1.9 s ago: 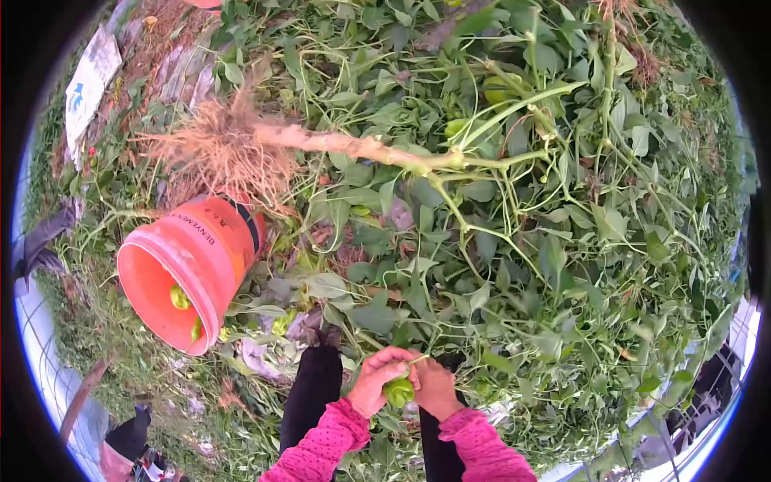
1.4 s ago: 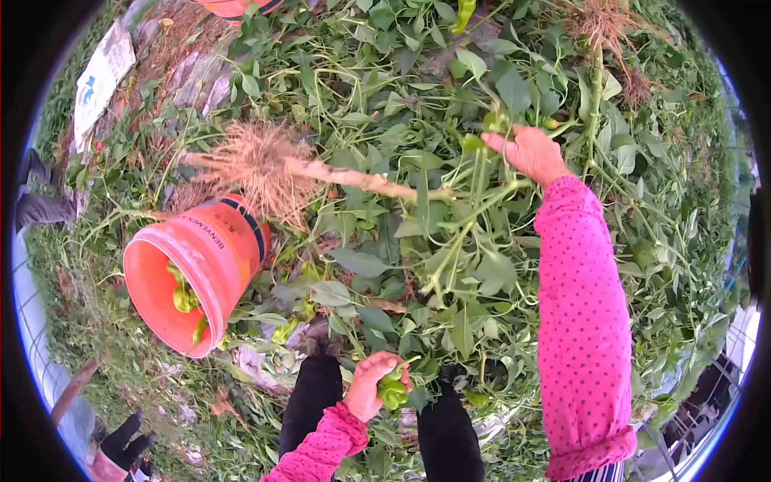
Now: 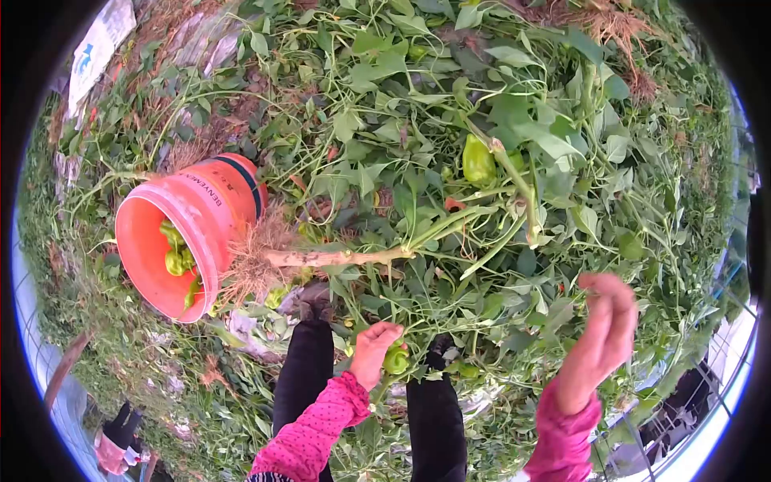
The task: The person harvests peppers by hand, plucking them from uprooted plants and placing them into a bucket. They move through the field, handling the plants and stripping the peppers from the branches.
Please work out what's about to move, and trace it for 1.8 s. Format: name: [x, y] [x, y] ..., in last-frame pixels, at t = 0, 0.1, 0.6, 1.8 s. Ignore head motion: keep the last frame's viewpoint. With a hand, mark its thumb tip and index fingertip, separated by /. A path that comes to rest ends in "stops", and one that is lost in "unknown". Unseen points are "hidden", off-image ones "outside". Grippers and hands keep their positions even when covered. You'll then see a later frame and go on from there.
small round green pepper: [395, 359] [396, 359] [388, 360] [262, 467]
long yellow-green pepper: [478, 161] [478, 161] [478, 161] [205, 413]
left hand: [396, 328]/[400, 329] [397, 328]/[401, 331] [390, 326]/[394, 330] [245, 431]/[275, 412]
right hand: [593, 296]/[591, 278] [630, 115]/[616, 101] [518, 144]/[532, 123] [289, 455]/[266, 399]

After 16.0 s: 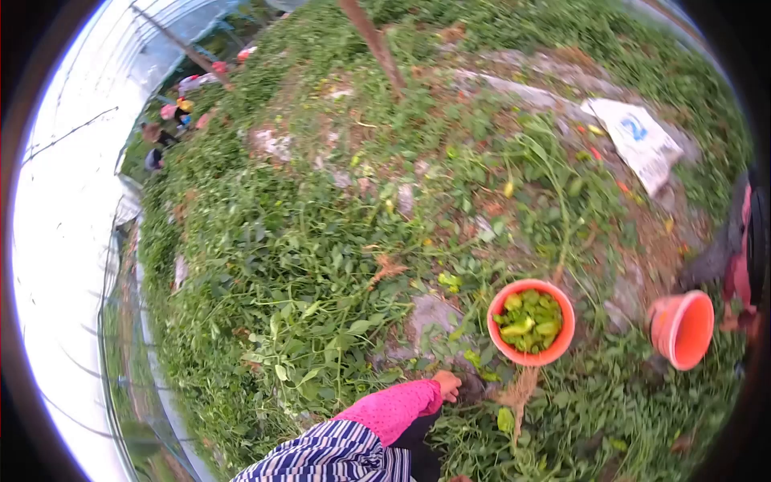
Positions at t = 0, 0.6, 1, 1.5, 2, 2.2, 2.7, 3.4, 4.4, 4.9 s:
uprooted pepper plant with thick stem and bushy roots: hidden [515, 435] [515, 435] [507, 437] [507, 463] [505, 471] [505, 481] outside outside [424, 472]
plump light green pepper: [505, 419] [505, 419] [505, 419] [505, 419] [505, 419] [492, 427] [412, 403] hidden hidden hidden

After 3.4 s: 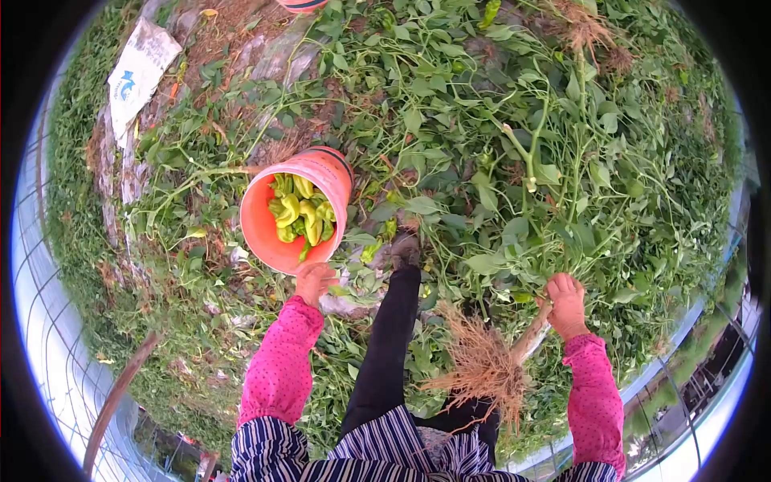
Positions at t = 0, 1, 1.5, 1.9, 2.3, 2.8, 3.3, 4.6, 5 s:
uprooted pepper plant with thick stem and bushy roots: [545, 316] [496, 330] [459, 386] [383, 418] [373, 408] [441, 352] [429, 287] stops
large glossy green pepper: hidden hidden hidden hidden hidden hidden hidden [477, 288] [471, 314]
left hand: [324, 265]/[326, 264] [495, 369]/[482, 368] [436, 435]/[427, 420] [336, 449]/[329, 434] [328, 410]/[330, 402] [428, 333]/[434, 327] [443, 315]/[447, 305] [483, 296]/[484, 283] [486, 299]/[479, 300]
right hand: [541, 302]/[549, 290] [508, 340]/[509, 328] [584, 283]/[598, 265] [488, 324]/[496, 324] [529, 388]/[533, 390] [517, 404]/[524, 402] [499, 222]/[502, 215] [489, 296]/[491, 282] [491, 294]/[492, 289]

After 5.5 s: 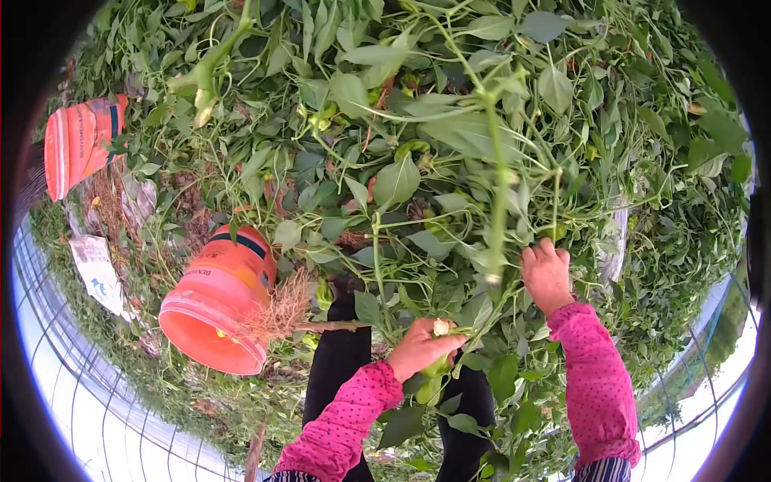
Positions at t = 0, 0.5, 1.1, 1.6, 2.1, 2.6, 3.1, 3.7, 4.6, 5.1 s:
large glossy green pepper: [431, 377] [419, 364] [424, 362] [389, 321] [175, 349] hidden hidden hidden hidden hidden
leafy pepper plant with thin stem: hidden hidden hidden hidden [499, 302] [495, 298] [502, 255] [484, 371] [480, 360] [466, 361]
left hand: [462, 339]/[460, 338] [437, 324]/[444, 330] [428, 317]/[435, 321] [353, 310]/[362, 293] [166, 353]/[154, 344] [428, 286]/[429, 252] [516, 258]/[498, 255] [478, 390]/[482, 374] [533, 245]/[555, 217] [480, 392]/[483, 366]
right hand: [523, 263]/[527, 261] [562, 414]/[569, 404] [423, 293]/[431, 274] [443, 314]/[447, 295] [514, 207]/[536, 180] [509, 267]/[520, 247] [502, 330]/[511, 308] [515, 368]/[528, 354] [505, 360]/[511, 355] [587, 259]/[595, 258]

